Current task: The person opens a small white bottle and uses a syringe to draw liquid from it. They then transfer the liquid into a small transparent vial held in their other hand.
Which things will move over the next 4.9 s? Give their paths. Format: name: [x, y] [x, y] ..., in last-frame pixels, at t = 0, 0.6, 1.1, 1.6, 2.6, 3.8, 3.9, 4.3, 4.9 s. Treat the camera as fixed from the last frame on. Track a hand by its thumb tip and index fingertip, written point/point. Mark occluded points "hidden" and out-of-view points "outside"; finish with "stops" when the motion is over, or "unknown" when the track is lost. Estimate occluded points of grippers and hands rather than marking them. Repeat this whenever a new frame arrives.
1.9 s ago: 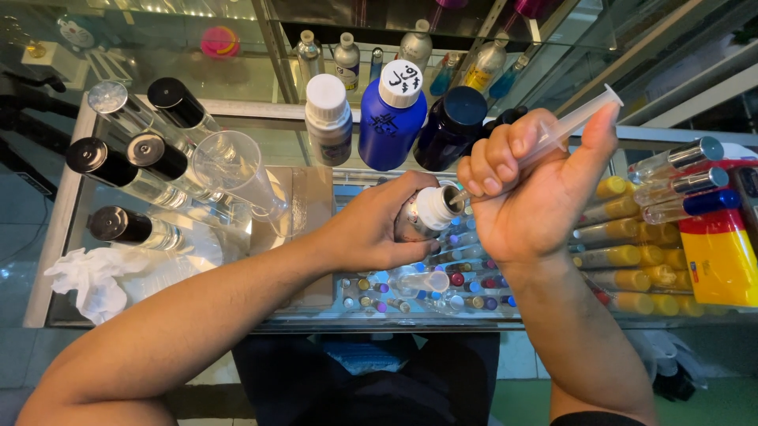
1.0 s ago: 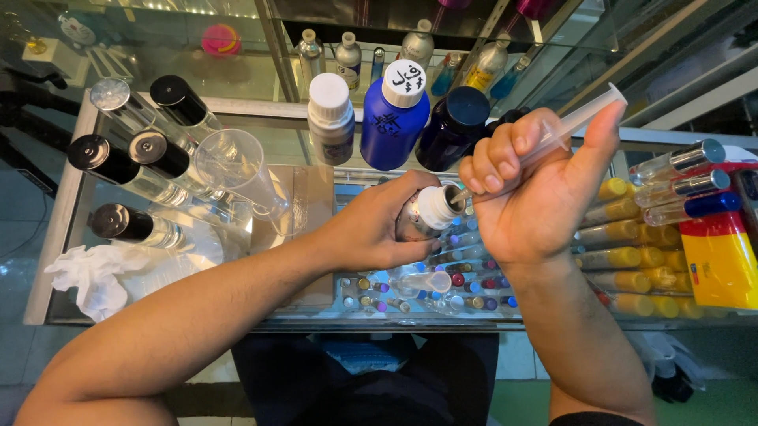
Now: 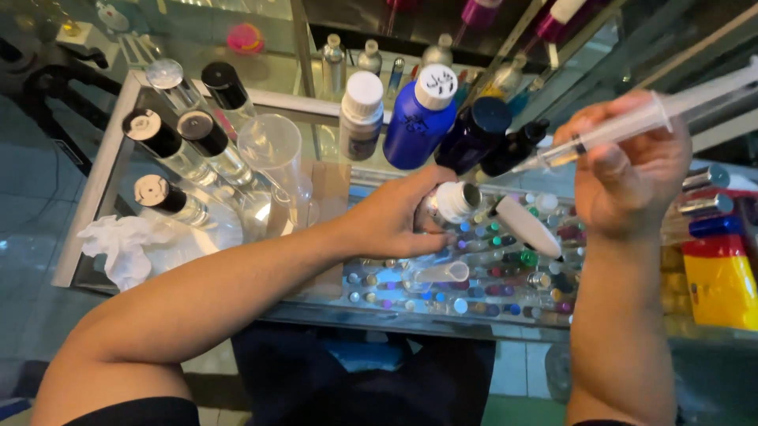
clear plastic syringe with needle: [618, 128] [625, 130] [624, 129] [623, 126] [625, 112] [643, 100] [636, 99] [647, 117] [639, 116]
small transparent vial: [442, 273] [442, 273] [442, 273] [442, 273] [442, 273] [442, 273] [442, 273] [442, 273] [440, 251]
left hand: [453, 246]/[459, 196] [457, 238]/[456, 186] [456, 230]/[457, 176] [456, 224]/[455, 169] [458, 216]/[455, 163] [459, 294]/[448, 238] [458, 293]/[450, 241] [459, 287]/[452, 245] [457, 260]/[449, 234]
right hand: [602, 156]/[611, 119] [602, 147]/[654, 87] [598, 142]/[655, 86] [602, 139]/[670, 82] [616, 109]/[691, 57] [655, 98]/[677, 77] [659, 89]/[643, 80] [665, 116]/[663, 98] [658, 119]/[652, 104]

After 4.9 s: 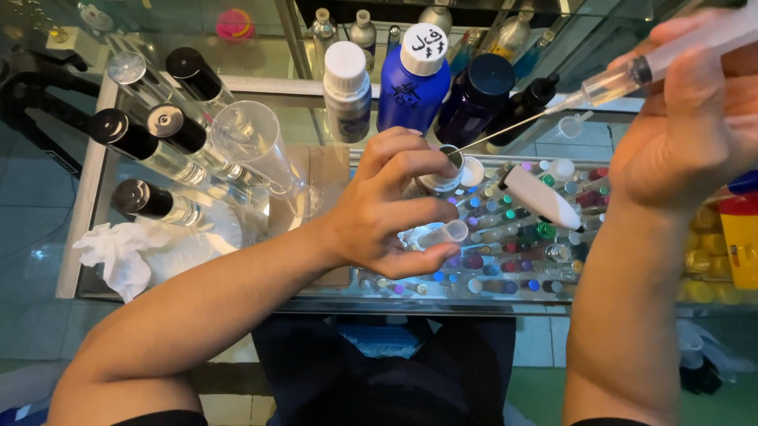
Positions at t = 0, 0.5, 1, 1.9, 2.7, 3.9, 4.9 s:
clear plastic syringe with needle: [666, 59] [673, 70] [679, 75] [659, 66] [661, 65] [668, 93] [660, 94]
small transparent vial: [439, 237] [443, 234] [444, 234] [441, 235] [440, 228] [442, 220] [444, 222]
left hand: [458, 246]/[448, 217] [458, 249]/[448, 216] [458, 245]/[448, 217] [451, 245]/[443, 220] [450, 245]/[445, 214] [450, 238]/[428, 220] [452, 241]/[437, 220]
right hand: [690, 61]/[682, 43] [702, 64]/[699, 41] [712, 74]/[697, 40] [677, 64]/outside [682, 65]/outside [715, 86]/[750, 34] [706, 89]/[748, 37]

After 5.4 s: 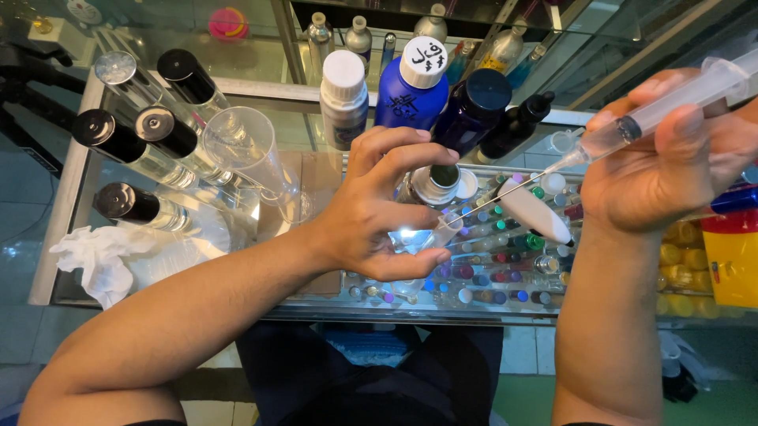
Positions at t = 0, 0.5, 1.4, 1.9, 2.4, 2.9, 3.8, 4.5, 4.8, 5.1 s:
right hand: [695, 113]/[742, 63] [695, 111]/[744, 61] [690, 110]/[747, 59] [688, 111]/[748, 60] [688, 109]/[749, 56] [686, 108]/[752, 56] [686, 106]/outside [685, 105]/outside [685, 106]/outside [692, 109]/[754, 56]

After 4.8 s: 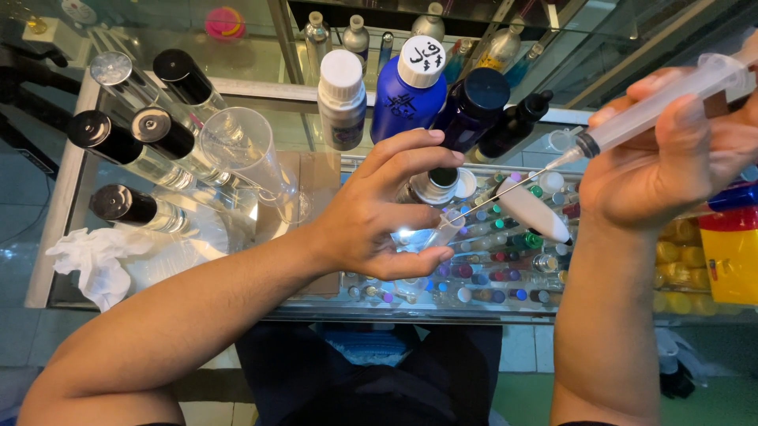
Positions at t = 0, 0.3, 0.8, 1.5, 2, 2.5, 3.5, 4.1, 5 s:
clear plastic syringe with needle: [642, 114] [641, 108] [652, 101] [645, 102] [651, 97] outside hidden hidden hidden
left hand: [452, 251]/[432, 232] [450, 251]/[432, 231] [449, 249]/[433, 231] [445, 247]/[429, 233] [445, 246]/[431, 233] [447, 254]/[439, 231] [450, 249]/[444, 226] [453, 255]/[450, 229] [440, 247]/[435, 188]
right hand: [684, 104]/outside [691, 107]/[752, 54] [694, 107]/[744, 46] [687, 108]/[723, 44] [694, 100]/[750, 39] outside [499, 229]/[509, 218] [470, 250]/[487, 232] [424, 259]/[431, 232]

